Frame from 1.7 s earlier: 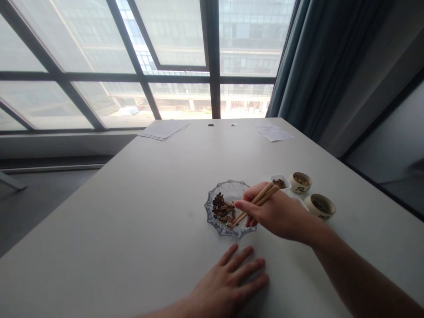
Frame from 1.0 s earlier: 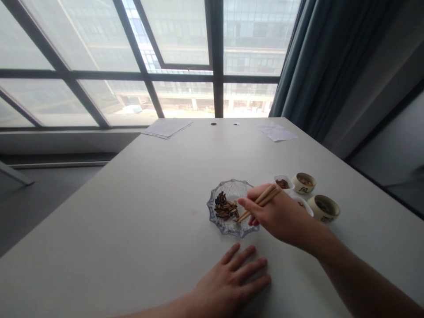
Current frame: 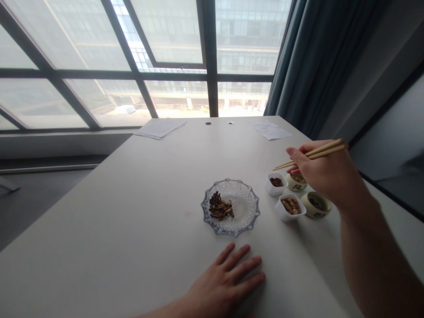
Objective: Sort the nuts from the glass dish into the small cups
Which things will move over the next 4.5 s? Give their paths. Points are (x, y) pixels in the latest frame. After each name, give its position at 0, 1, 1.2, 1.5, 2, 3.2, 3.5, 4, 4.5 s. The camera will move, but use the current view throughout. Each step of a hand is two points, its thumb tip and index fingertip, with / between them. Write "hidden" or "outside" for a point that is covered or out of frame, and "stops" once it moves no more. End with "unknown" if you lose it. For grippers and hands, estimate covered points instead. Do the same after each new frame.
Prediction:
pair of wooden chopsticks: (310, 155) (254, 193) (275, 180) (318, 152) (313, 154) (254, 184) (290, 166) (304, 158) (261, 191)
small dark brown seed: hidden hidden (240, 200) (275, 170) hidden hidden hidden hidden hidden
small dark brown seed: hidden hidden hidden hidden hidden (230, 202) (247, 183) hidden hidden
right hand: (284, 150)/(291, 163) (236, 188)/(251, 204) (253, 173)/(262, 190) (293, 146)/(297, 157) (283, 149)/(288, 161) (237, 176)/(244, 192) (264, 159)/(267, 172) (284, 151)/(289, 164) (239, 190)/(256, 205)

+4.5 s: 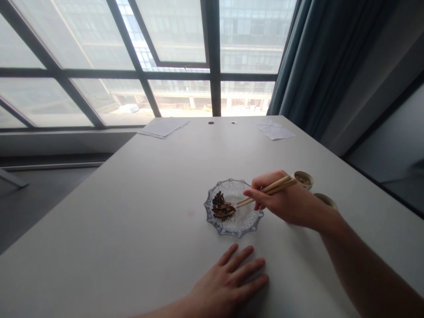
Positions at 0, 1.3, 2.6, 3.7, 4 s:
pair of wooden chopsticks: (266, 192) (318, 156) (260, 191) (281, 178) (255, 190)
left hand: outside/(266, 280) (253, 317)/(266, 279) (251, 306)/(266, 279) (252, 308)/(265, 280) (250, 302)/(266, 280)
right hand: (244, 190)/(261, 206) (295, 151)/(301, 165) (241, 184)/(252, 201) (256, 172)/(266, 188) (236, 186)/(253, 201)

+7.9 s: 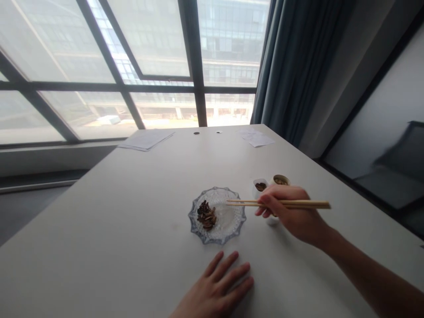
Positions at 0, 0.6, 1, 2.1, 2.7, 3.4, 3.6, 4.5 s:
pair of wooden chopsticks: (278, 204) (234, 205) (235, 203) (240, 204) (240, 205) (235, 207) (236, 207) (361, 207)
left hand: (235, 297)/(252, 282) (238, 304)/(251, 286) (238, 303)/(252, 286) (238, 305)/(252, 286) (238, 303)/(251, 286) (237, 302)/(251, 286) (237, 301)/(251, 287) outside/(253, 284)
right hand: (261, 195)/(259, 209) (217, 204)/(224, 217) (219, 203)/(225, 214) (226, 201)/(231, 214) (226, 202)/(231, 214) (222, 205)/(226, 214) (222, 205)/(225, 216) (362, 195)/(356, 201)

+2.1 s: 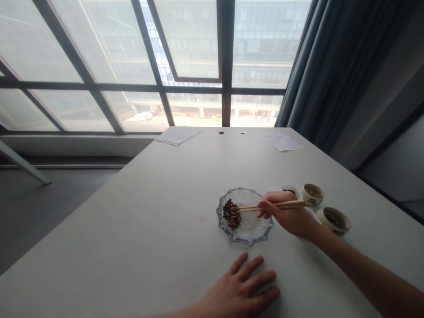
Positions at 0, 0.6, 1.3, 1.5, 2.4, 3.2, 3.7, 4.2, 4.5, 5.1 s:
pair of wooden chopsticks: (272, 207) (272, 208) (267, 209) (268, 210) outside (409, 232) (274, 217) (271, 216) (280, 216) (328, 227)
left hand: (260, 308)/(277, 293) (260, 306)/(276, 293) (260, 305)/(276, 294) (260, 305)/(276, 294) outside/(279, 291) outside/(281, 293) (260, 310)/(277, 293) (261, 309)/(277, 294) (261, 309)/(277, 294) outside/(279, 292)
right hand: (258, 201)/(261, 215) (258, 203)/(261, 215) (254, 205)/(256, 215) (254, 205)/(255, 217) outside (396, 219)/(388, 221) (261, 214)/(263, 227) (260, 209)/(257, 220) (270, 206)/(265, 216) unknown

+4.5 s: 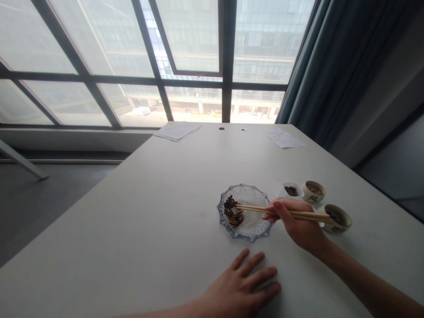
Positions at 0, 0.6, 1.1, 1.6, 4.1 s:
pair of wooden chopsticks: (284, 213) (333, 225) (391, 239) (277, 217) hidden
left hand: (261, 304)/(277, 289) outside/(280, 287) outside/(280, 287) (261, 303)/(278, 289) outside/(281, 288)

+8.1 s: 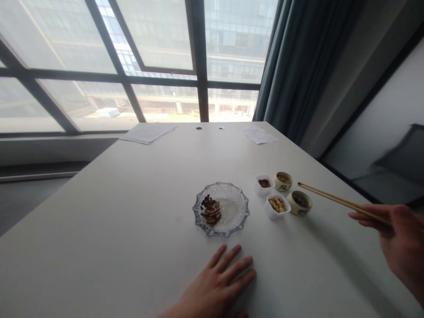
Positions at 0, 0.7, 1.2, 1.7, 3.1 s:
pair of wooden chopsticks: (361, 209) (356, 219) (246, 209) (239, 209) (261, 209)
left hand: (242, 313)/(256, 275) (239, 310)/(257, 275) (248, 316)/(256, 277) (241, 297)/(255, 278) outside/(256, 277)
right hand: (387, 204)/(366, 210) (346, 207)/(334, 208) (233, 208)/(233, 218) (228, 210)/(227, 217) (251, 204)/(246, 212)

